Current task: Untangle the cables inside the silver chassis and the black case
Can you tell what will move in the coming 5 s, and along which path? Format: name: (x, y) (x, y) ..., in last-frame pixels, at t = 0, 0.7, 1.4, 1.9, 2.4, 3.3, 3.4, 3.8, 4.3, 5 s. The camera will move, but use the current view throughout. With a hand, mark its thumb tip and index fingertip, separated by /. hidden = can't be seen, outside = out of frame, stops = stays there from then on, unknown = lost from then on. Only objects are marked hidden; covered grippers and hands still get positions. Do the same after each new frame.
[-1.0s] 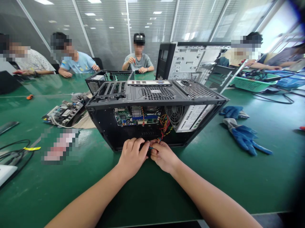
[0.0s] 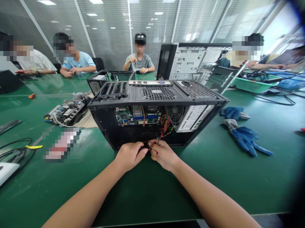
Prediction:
left hand: (145, 150)/(144, 147) (142, 143)/(144, 152) (140, 137)/(143, 148) (151, 158)/(150, 150) (148, 151)/(147, 145) (144, 143)/(148, 149) (145, 142)/(145, 148) (143, 144)/(145, 146) (146, 151)/(148, 147) (147, 145)/(146, 150)
right hand: (148, 145)/(151, 145) (148, 145)/(150, 147) (152, 138)/(147, 144) (152, 139)/(150, 145) (153, 138)/(150, 144) (152, 139)/(149, 144) (153, 139)/(150, 144) (151, 140)/(149, 145) stops

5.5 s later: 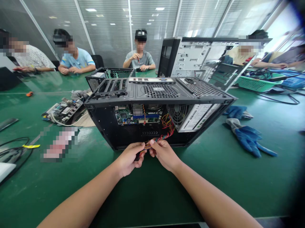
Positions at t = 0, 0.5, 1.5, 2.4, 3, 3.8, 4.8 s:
left hand: (146, 143)/(144, 151) (146, 154)/(147, 148) (146, 151)/(145, 147) (149, 148)/(147, 154) (145, 144)/(144, 152) (149, 149)/(144, 148) (144, 144)/(145, 145)
right hand: (150, 141)/(148, 148) (150, 140)/(150, 150) (151, 138)/(153, 150) (149, 141)/(156, 152) (150, 140)/(155, 150) (155, 136)/(157, 150) (153, 138)/(157, 150)

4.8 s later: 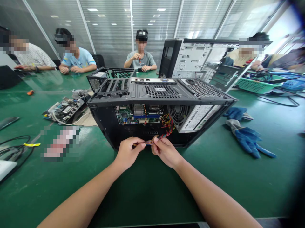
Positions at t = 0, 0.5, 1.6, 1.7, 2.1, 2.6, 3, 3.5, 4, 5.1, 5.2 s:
left hand: (145, 144)/(145, 145) (141, 143)/(144, 143) (143, 145)/(146, 141) (143, 144)/(145, 142) (143, 141)/(144, 150) (146, 145)/(147, 153) (146, 147)/(144, 153) (146, 145)/(147, 153) (147, 144)/(149, 153) (148, 151)/(145, 152) (148, 152)/(146, 151)
right hand: (154, 138)/(157, 150) (154, 139)/(155, 147) (154, 137)/(152, 146) (154, 137)/(152, 147) (154, 139)/(154, 148) (154, 140)/(153, 149) (156, 133)/(156, 144) (156, 135)/(161, 146) (157, 134)/(161, 145) (153, 140)/(157, 148) (152, 140)/(157, 149)

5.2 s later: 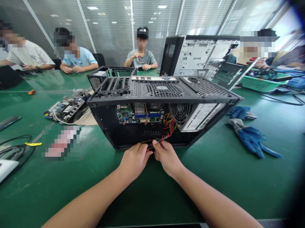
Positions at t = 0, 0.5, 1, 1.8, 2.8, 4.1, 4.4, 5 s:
left hand: (149, 152)/(147, 151) (151, 145)/(148, 152) (148, 142)/(147, 150) (148, 143)/(147, 147) (155, 154)/(152, 160) (152, 157)/(154, 158) (151, 156)/(148, 155) (151, 157)/(148, 152)
right hand: (153, 139)/(158, 148) (152, 140)/(158, 147) (153, 139)/(157, 146) (152, 140)/(154, 145) (151, 144)/(150, 149) stops

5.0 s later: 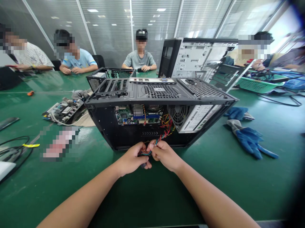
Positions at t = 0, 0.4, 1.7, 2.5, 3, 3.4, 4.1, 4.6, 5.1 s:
left hand: (149, 158)/(146, 153) (146, 150)/(151, 165) (149, 152)/(147, 156) (148, 155)/(147, 153) (151, 153)/(153, 159) (152, 154)/(151, 155) (145, 152)/(143, 151) (142, 145)/(142, 150) (145, 150)/(148, 147)

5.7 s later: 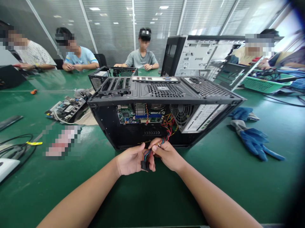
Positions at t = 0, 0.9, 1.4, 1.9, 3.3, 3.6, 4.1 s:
left hand: (146, 144)/(152, 162) (150, 153)/(147, 154) (151, 151)/(149, 158) (150, 153)/(150, 159) (148, 150)/(144, 152) (149, 149)/(146, 157) (151, 153)/(151, 162)
right hand: (152, 146)/(150, 149) (151, 144)/(150, 149) (151, 145)/(154, 150) (151, 144)/(151, 149) (152, 143)/(157, 151) (151, 144)/(154, 150) (154, 147)/(151, 150)

